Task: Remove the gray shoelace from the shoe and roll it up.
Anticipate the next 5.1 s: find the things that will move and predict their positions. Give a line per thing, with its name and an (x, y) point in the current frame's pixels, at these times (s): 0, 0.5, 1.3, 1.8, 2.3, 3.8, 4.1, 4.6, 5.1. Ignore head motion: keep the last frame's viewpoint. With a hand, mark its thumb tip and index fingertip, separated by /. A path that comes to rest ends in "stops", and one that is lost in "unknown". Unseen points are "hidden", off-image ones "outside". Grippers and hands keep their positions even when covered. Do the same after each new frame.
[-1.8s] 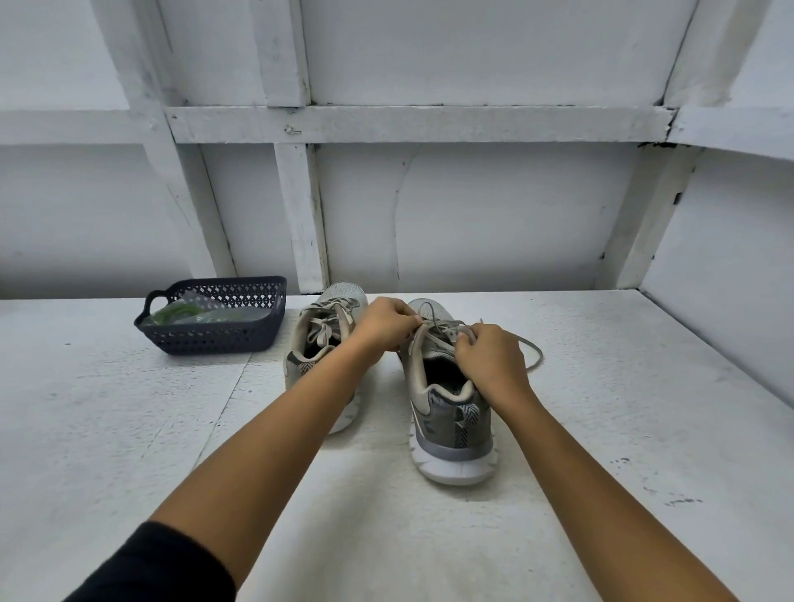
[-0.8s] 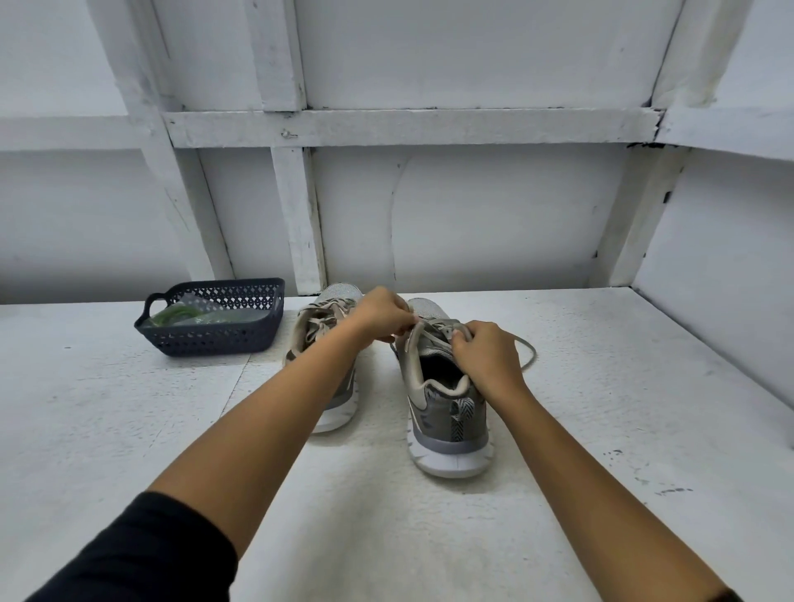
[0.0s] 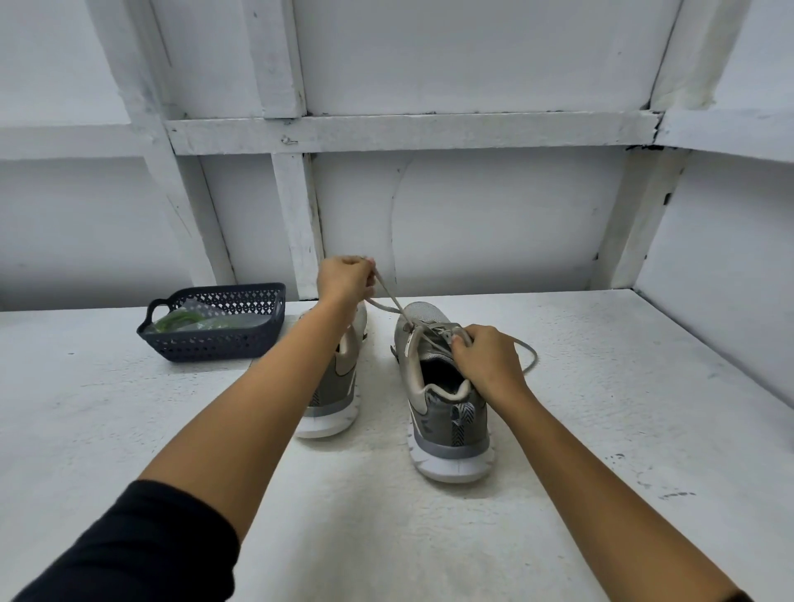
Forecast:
gray shoelace: (416, 321) (423, 326) (433, 328) (441, 331) stops
left hand: (371, 260)/(376, 270) (385, 292)/(384, 309) (406, 320)/(405, 316) (434, 323)/(424, 322) (430, 366)/(413, 335) (423, 361)/(416, 349) (423, 361)/(418, 348) (424, 360)/(418, 348) (423, 360)/(416, 341)
right hand: (458, 331)/(457, 345) (458, 331)/(458, 347) (449, 334)/(450, 332) (443, 326)/(445, 335) (452, 321)/(448, 331) (465, 279)/(475, 294) (452, 313)/(453, 323) (442, 322)/(461, 330) (440, 311)/(460, 323)

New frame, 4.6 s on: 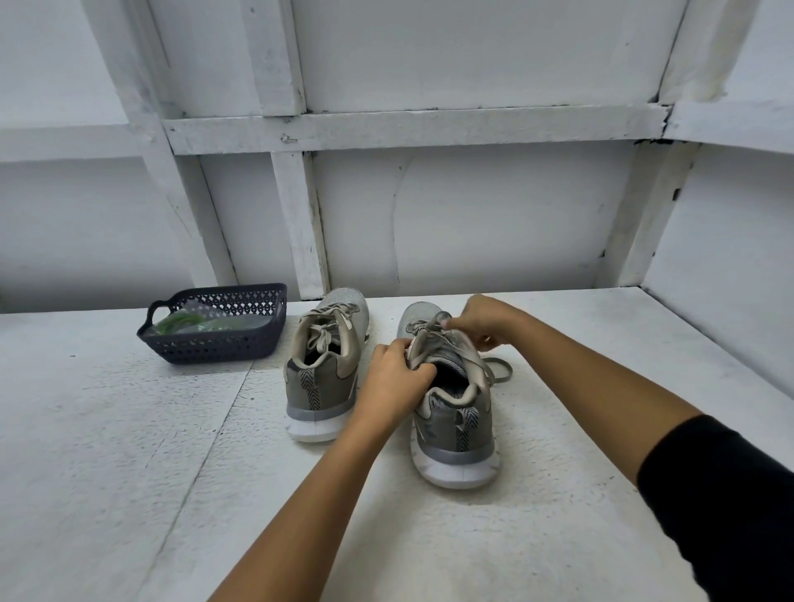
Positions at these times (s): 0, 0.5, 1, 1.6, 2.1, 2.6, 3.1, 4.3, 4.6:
gray shoelace: (449, 335) (450, 332) (459, 327) (464, 326) (435, 327) (436, 327) (436, 325) (424, 323) (431, 325)
left hand: (426, 362)/(421, 349) (426, 362)/(419, 342) (423, 361)/(421, 346) (425, 361)/(421, 344) (408, 333)/(421, 341) (411, 325)/(424, 331) (418, 302)/(420, 294) (400, 277)/(402, 295) (410, 306)/(412, 310)
right hand: (445, 322)/(465, 331) (443, 311)/(464, 324) (467, 271)/(473, 287) (492, 261)/(487, 275) (452, 320)/(450, 331) (454, 326)/(449, 330) stops

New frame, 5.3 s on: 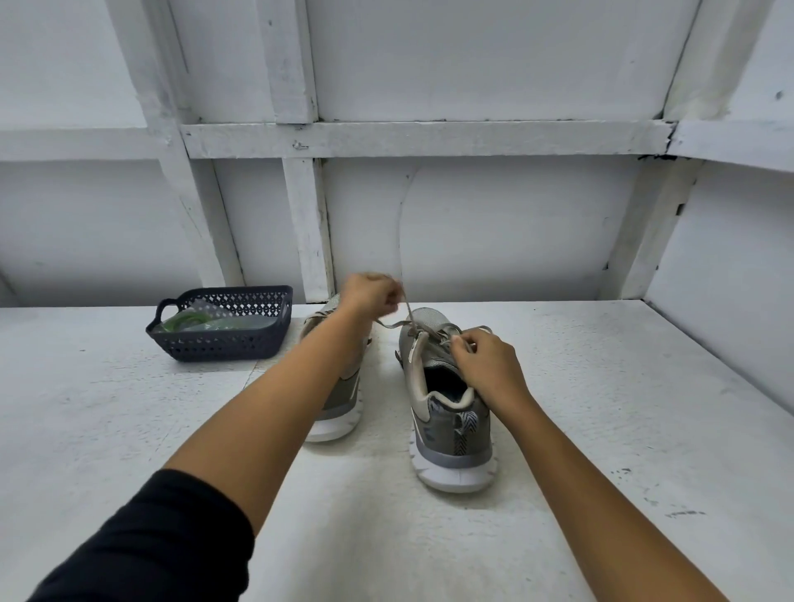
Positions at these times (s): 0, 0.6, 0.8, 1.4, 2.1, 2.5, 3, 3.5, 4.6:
gray shoelace: (416, 324) (418, 328) (404, 325) (439, 335) (442, 334) (448, 330) (451, 330) stops
left hand: (397, 287)/(399, 291) (399, 302)/(403, 310) (366, 279)/(375, 284) (421, 354)/(425, 358) (417, 357)/(424, 346) (414, 357)/(423, 341) (414, 359)/(422, 348) stops
right hand: (457, 332)/(455, 338) (458, 332)/(456, 338) (456, 333)/(455, 339) (454, 336)/(451, 342) (443, 333)/(453, 342) (447, 309)/(462, 325) (450, 307)/(467, 324) (450, 304)/(460, 307) (453, 316)/(453, 326)

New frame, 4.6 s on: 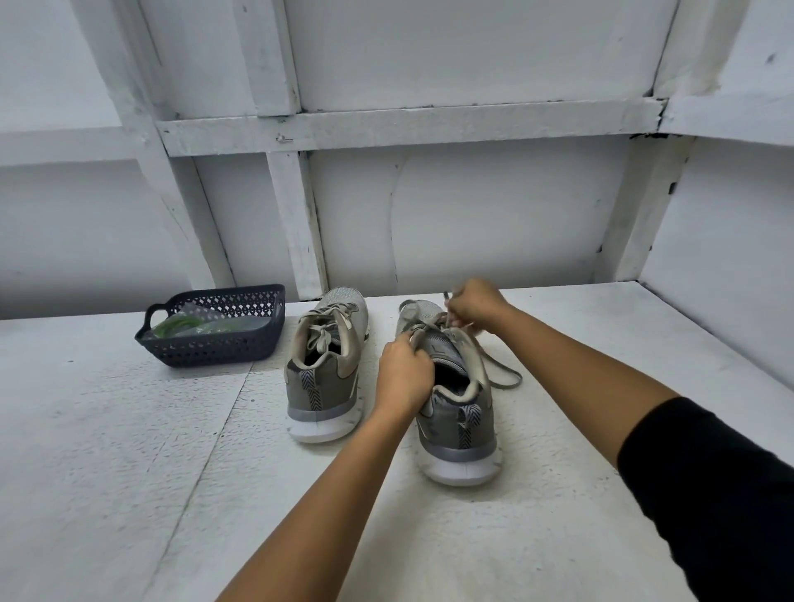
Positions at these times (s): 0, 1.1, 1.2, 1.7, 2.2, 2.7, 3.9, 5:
left hand: (413, 352)/(423, 343) (412, 350)/(419, 342) (415, 347)/(422, 348) (406, 328)/(416, 336) (410, 314)/(406, 328) (415, 292)/(417, 288) (402, 309)/(410, 318) (412, 320)/(409, 330)
right hand: (449, 307)/(450, 317) (474, 289)/(468, 295) (472, 311)/(467, 325) (450, 331)/(451, 321) (455, 332)/(456, 336) stops

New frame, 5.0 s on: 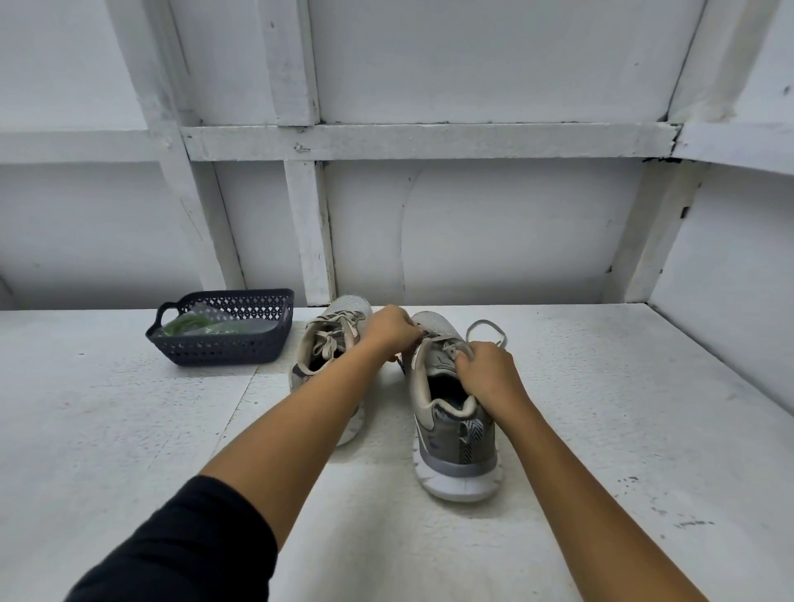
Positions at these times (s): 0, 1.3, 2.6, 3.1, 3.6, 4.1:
gray shoelace: (447, 341) (439, 336) (432, 327) (442, 322) (449, 328) (448, 331)
left hand: (418, 331)/(414, 341) (408, 318)/(410, 325) (422, 362)/(427, 351) stops
right hand: (461, 347)/(462, 353) (460, 343)/(459, 352) (457, 321)/(451, 313) (468, 293)/(468, 294) (459, 293)/(466, 303) (452, 295)/(457, 307)

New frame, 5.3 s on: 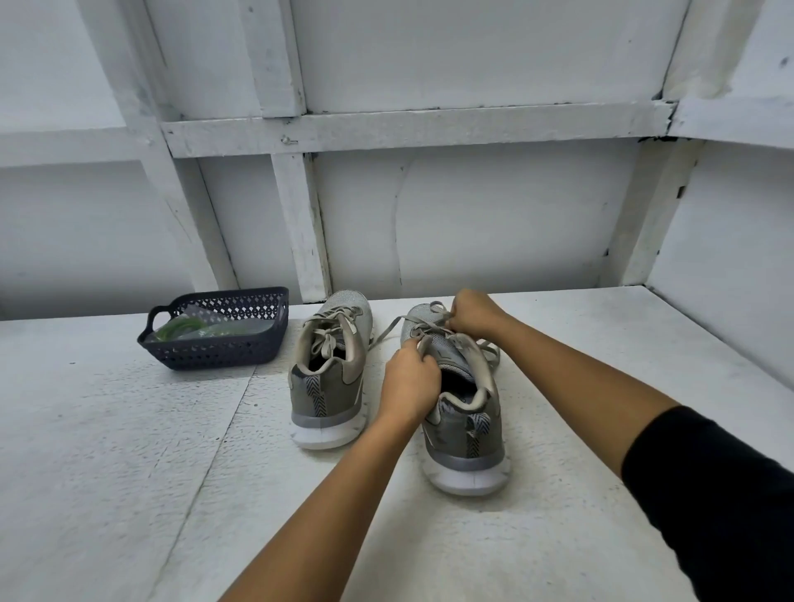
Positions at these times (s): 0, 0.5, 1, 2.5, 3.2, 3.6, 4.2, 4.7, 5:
gray shoelace: (437, 324) (462, 325) (470, 318) (454, 323) (447, 318) (425, 293) (431, 306) (441, 308) (441, 311)
left hand: (421, 358)/(426, 348) (420, 357)/(427, 344) (420, 355)/(424, 349) (415, 316)/(410, 321) (413, 322)/(406, 328) (407, 229)/(405, 242) (405, 275)/(409, 293) (435, 298)/(410, 322) (409, 321)/(411, 330)
right hand: (449, 320)/(465, 327) (447, 303)/(465, 315) (481, 262)/(478, 269) (460, 333)/(466, 352) stops

